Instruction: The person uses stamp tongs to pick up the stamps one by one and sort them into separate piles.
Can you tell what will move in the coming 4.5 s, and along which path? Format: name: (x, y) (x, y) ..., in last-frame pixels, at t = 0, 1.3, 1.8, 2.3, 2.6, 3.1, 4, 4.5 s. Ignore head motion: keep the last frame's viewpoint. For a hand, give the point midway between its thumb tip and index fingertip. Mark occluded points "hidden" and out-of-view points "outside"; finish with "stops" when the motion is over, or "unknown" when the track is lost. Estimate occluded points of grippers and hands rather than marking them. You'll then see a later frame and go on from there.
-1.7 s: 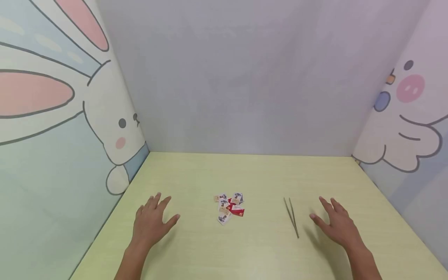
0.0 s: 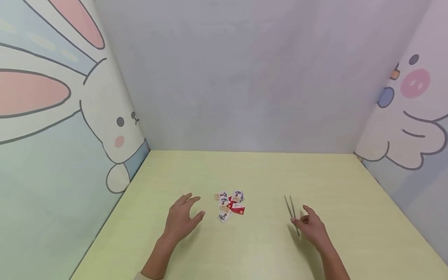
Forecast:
metal stamp tongs: (293, 215) (292, 213) (292, 214) (292, 213) (292, 213) (293, 211) (291, 207) (284, 204)
left hand: (200, 209) (219, 211) (223, 223) (224, 229) stops

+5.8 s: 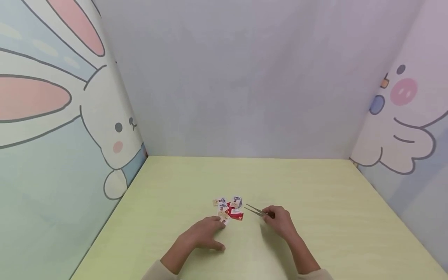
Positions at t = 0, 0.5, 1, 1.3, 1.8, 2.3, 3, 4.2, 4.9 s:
metal stamp tongs: (260, 213) (254, 217) (245, 220) (244, 219) (243, 218) (241, 220) (248, 218) (252, 203) (247, 195)
white, purple and tan stamp: (224, 219) (224, 219) (224, 219) (224, 219) (226, 218) (225, 218) (230, 215) (234, 199) (231, 191)
left hand: (225, 242) (225, 243) (225, 243) (225, 243) (225, 242) (225, 241) (226, 234) (232, 230) (238, 233)
right hand: (265, 219) (258, 223) (252, 227) (249, 226) (245, 224) (247, 226) (252, 224) (255, 209) (251, 201)

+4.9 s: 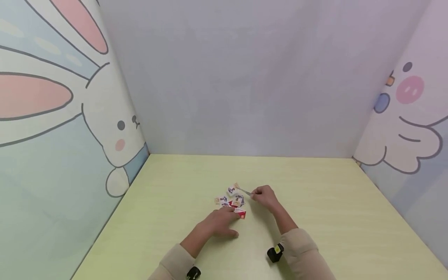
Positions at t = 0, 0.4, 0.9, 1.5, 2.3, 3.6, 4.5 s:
metal stamp tongs: (249, 193) (245, 189) (242, 184) (240, 181) (244, 181) (246, 181) (248, 189)
white, purple and tan stamp: (233, 189) (230, 186) (228, 181) (227, 177) (231, 177) stops
right hand: (253, 199) (250, 195) (246, 190) (244, 185) (246, 187) (251, 187) (252, 194)

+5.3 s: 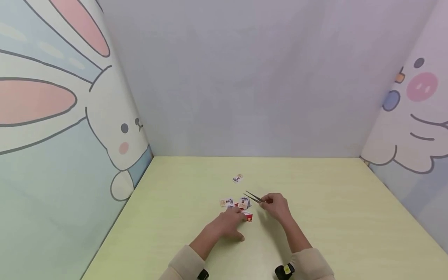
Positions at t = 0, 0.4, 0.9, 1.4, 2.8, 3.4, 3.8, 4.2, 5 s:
metal stamp tongs: (258, 199) (260, 205) (262, 213) (266, 218) (271, 219) (273, 216) (277, 211) (278, 206) (276, 199)
red and white stamp: (248, 216) (248, 216) (248, 216) (248, 216) (250, 210) (253, 207) (259, 201) (261, 196) (260, 189)
left hand: (246, 234) (247, 234) (246, 233) (246, 234) (247, 235) (246, 233) (245, 224) (246, 221) (246, 219)
right hand: (262, 205) (264, 212) (267, 220) (271, 225) (276, 226) (278, 223) (282, 217) (283, 213) (281, 205)

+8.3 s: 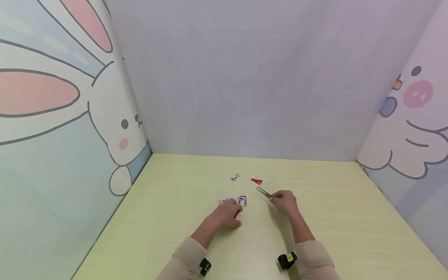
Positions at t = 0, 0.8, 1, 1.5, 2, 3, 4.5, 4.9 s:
metal stamp tongs: (268, 194) (260, 200) (257, 201) (257, 203) (257, 202) (258, 204) (262, 201) (259, 199)
right hand: (273, 202) (264, 206) (263, 207) (262, 208) (262, 206) (263, 208) (267, 207) (264, 204)

